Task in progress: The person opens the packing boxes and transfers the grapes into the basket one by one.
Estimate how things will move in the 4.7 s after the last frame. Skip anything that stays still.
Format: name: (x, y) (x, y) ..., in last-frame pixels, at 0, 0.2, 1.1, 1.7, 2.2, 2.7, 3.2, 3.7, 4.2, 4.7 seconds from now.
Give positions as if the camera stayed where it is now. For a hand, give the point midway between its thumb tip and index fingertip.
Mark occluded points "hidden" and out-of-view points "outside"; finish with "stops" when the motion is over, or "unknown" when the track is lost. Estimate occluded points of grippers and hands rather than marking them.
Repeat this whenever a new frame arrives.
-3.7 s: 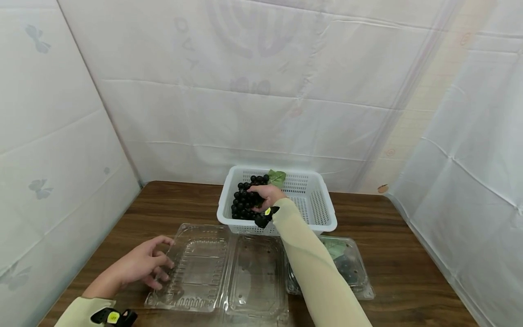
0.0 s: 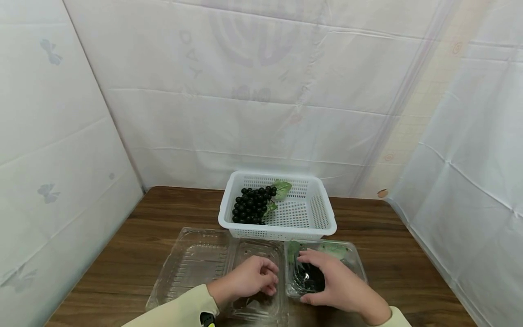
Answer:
left hand: (271, 278) (274, 279) (282, 278) stops
right hand: (292, 277) (292, 280) (292, 281) (290, 279) (290, 279) (291, 278) (303, 281) (332, 284) (340, 287) (342, 286)

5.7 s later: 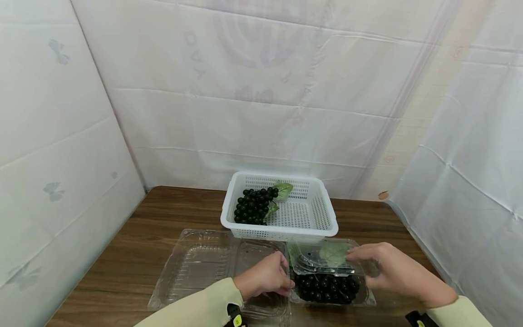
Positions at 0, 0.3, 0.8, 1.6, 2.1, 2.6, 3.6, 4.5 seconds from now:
clear plastic clamshell box: (330, 273) (330, 274) (330, 274) (331, 274) (340, 276) (353, 275) (376, 274) (376, 264)
bunch of dark grapes with leaves: (326, 279) (326, 279) (326, 279) (326, 279) (333, 283) (346, 282) (371, 284) (367, 276)
left hand: (284, 279) (284, 279) (285, 280) (287, 277) (297, 280) (311, 284) (334, 289) (329, 262)
right hand: (350, 270) (350, 273) (349, 274) (352, 271) (365, 259) (377, 248) (401, 235) (405, 222)

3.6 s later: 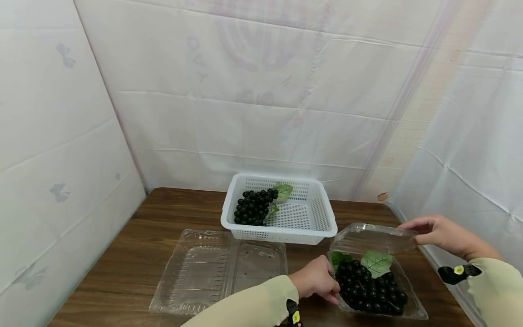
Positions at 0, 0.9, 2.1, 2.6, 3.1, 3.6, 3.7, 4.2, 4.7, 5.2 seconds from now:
clear plastic clamshell box: (374, 274) (375, 265) (365, 266) (363, 270) (363, 270) (362, 271) (362, 271) (359, 273) (350, 278) (342, 280)
bunch of dark grapes with leaves: (369, 284) (366, 278) (352, 274) (351, 276) (351, 275) (351, 276) (351, 276) (347, 277) (336, 280) (324, 282)
left hand: (333, 290) (328, 263) (309, 258) (308, 254) (307, 258) (313, 268) (312, 269) (310, 268) (300, 264) (290, 258)
right hand: (399, 236) (403, 223) (401, 244) (394, 259) (396, 253) (358, 254) (357, 256) (361, 261) (356, 270) (347, 276)

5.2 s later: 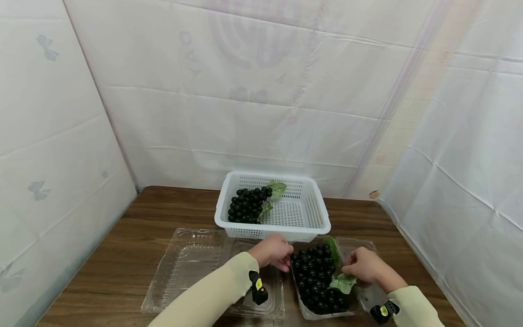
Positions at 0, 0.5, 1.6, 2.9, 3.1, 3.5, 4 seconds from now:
bunch of dark grapes with leaves: (318, 279) (312, 279) (309, 278) stops
left hand: (284, 256) (279, 254) (280, 266) stops
right hand: (340, 273) (335, 274) (316, 254) (308, 256) (306, 255) stops

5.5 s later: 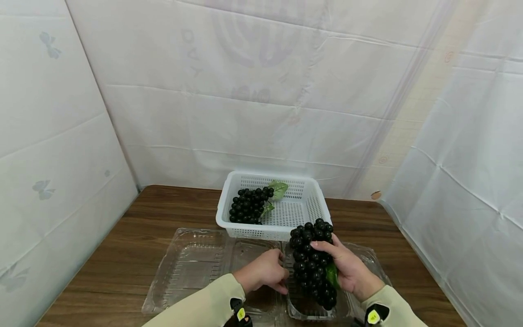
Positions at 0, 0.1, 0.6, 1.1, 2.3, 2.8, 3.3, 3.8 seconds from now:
bunch of dark grapes with leaves: (314, 261) (314, 258) (316, 239) (315, 212) (301, 192) (294, 201) (290, 206) (286, 208)
right hand: (309, 236) (309, 234) (311, 214) (318, 189) (302, 175) (294, 186) (290, 192) (286, 197)

